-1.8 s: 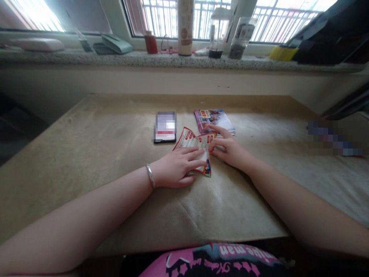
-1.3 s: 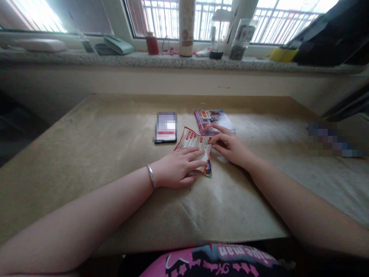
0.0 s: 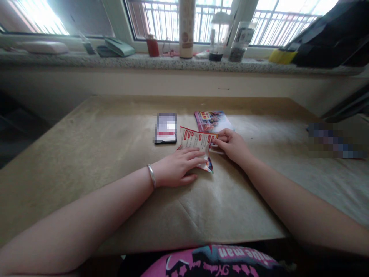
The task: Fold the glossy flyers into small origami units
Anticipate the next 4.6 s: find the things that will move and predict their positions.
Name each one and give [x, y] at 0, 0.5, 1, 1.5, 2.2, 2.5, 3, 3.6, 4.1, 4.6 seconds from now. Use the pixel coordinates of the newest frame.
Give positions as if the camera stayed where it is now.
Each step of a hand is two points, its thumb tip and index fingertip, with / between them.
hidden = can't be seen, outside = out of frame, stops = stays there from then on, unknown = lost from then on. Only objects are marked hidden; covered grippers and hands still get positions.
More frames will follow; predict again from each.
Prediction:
glossy flyer with red-bordered text side: [197, 146] [200, 145] [199, 147] [198, 149] [199, 151] [197, 156] [197, 157] [197, 157] [197, 151] [196, 150]
left hand: [196, 177]/[208, 163] [196, 175]/[208, 158] [196, 173]/[206, 158] [195, 171]/[204, 141] [197, 170]/[198, 144] [198, 171]/[200, 137] [198, 177]/[203, 144] [198, 171]/[204, 147] [197, 167]/[200, 139] [197, 160]/[202, 142]
right hand: [210, 140]/[216, 139] [214, 135]/[220, 138] [212, 142]/[216, 142] [211, 148]/[215, 151] [212, 151]/[220, 152] [209, 156]/[209, 157] [209, 156]/[206, 157] [210, 162]/[205, 160] [206, 158]/[202, 154] [205, 154]/[204, 155]

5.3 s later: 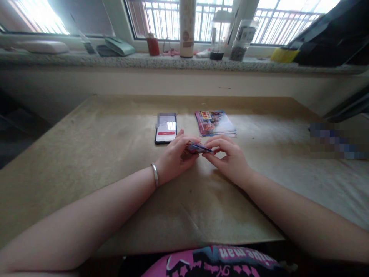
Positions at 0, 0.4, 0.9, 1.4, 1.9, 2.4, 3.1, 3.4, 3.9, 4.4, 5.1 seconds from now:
glossy flyer with red-bordered text side: [198, 148] [198, 147] [196, 146] [197, 141] [199, 150] [199, 149] [200, 144] [202, 143] [202, 143] [203, 141] [204, 139]
left hand: [196, 153]/[200, 144] [201, 152]/[202, 148] [200, 152]/[203, 151] [200, 152]/[199, 150] [198, 154]/[199, 155] stops
right hand: [205, 153]/[204, 150] [205, 153]/[205, 150] [204, 153]/[206, 153] [205, 152]/[207, 154] [206, 155]/[205, 155] [208, 153]/[208, 154] [209, 152]/[209, 153] [209, 154]/[208, 156] [208, 154]/[208, 157] [204, 154]/[203, 155] [203, 157]/[204, 158]

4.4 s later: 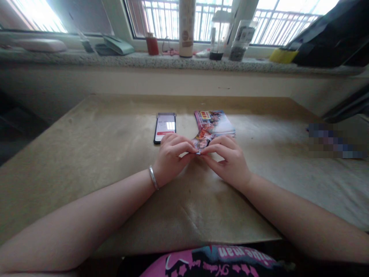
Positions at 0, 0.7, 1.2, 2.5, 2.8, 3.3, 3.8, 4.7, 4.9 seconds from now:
left hand: [198, 152]/[195, 154] [197, 152]/[196, 155] [197, 152]/[195, 155] [192, 151]/[191, 155] [191, 150]/[191, 154] [192, 150]/[192, 154] [192, 149]/[189, 153] [188, 152]/[193, 159] [187, 157]/[192, 163]
right hand: [203, 154]/[202, 155] [202, 157]/[203, 158] [204, 153]/[204, 155] [205, 151]/[206, 155] [206, 149]/[207, 154] [208, 148]/[208, 153] [212, 146]/[212, 149] [215, 137]/[217, 124] [213, 142]/[211, 135]

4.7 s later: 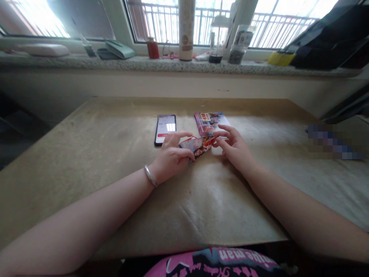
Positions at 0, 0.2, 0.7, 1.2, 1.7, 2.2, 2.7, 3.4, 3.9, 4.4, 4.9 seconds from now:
glossy flyer with red-bordered text side: [200, 144] [200, 143] [195, 142] [196, 145] [196, 146] [195, 145] [194, 146] [195, 145] [197, 148] [197, 152] [197, 151]
left hand: [189, 154]/[194, 161] [188, 158]/[193, 164] [195, 160]/[198, 149] [193, 160]/[193, 159] [196, 166]/[199, 164] [199, 166]/[204, 166] [194, 167]/[202, 165] [197, 169]/[207, 169] [199, 169]/[204, 166] [199, 174]/[207, 165] [199, 170]/[205, 166]
right hand: [215, 139]/[217, 126] [213, 144]/[211, 136] [217, 154]/[211, 156] [220, 154]/[215, 157] [211, 156]/[210, 155] [209, 148]/[210, 147] [211, 143]/[212, 145] [214, 137]/[218, 137] [213, 142]/[216, 139] [211, 147]/[211, 142] [208, 150]/[216, 151]

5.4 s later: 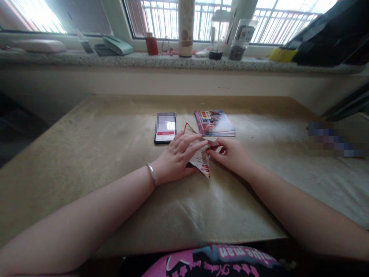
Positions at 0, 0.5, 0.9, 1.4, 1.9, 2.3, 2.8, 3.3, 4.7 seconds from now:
glossy flyer with red-bordered text side: [199, 154] [199, 155] [201, 153] [200, 150] [199, 154] [199, 155] [198, 149] [199, 146] [198, 143]
left hand: [198, 168]/[205, 145] [201, 175]/[203, 145] [199, 172]/[207, 157] [199, 169]/[199, 158] [193, 164]/[205, 141] [196, 167]/[205, 139] [195, 159]/[198, 130] [196, 154]/[201, 141] [197, 150]/[195, 140]
right hand: [208, 152]/[211, 152] [208, 153]/[210, 151] [208, 152]/[210, 151] [208, 150]/[211, 151] [206, 153]/[209, 154] [206, 153]/[201, 151] [211, 147]/[204, 142] [208, 151]/[204, 145] [208, 149]/[206, 146]

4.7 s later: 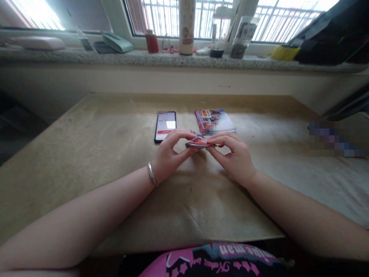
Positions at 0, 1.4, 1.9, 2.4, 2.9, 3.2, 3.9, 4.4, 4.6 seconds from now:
left hand: [198, 148]/[196, 139] [200, 150]/[198, 149] [198, 149]/[196, 150] [198, 148]/[194, 149] [197, 147]/[192, 149] [199, 149]/[198, 149] [200, 151]/[197, 153] [199, 151]/[194, 154] [199, 152]/[194, 155]
right hand: [209, 148]/[207, 145] [207, 149]/[206, 149] [208, 150]/[208, 150] [211, 149]/[210, 149] [212, 147]/[210, 148] [208, 149]/[206, 152] [206, 151]/[204, 154] [209, 149]/[207, 152] [209, 149]/[208, 152]

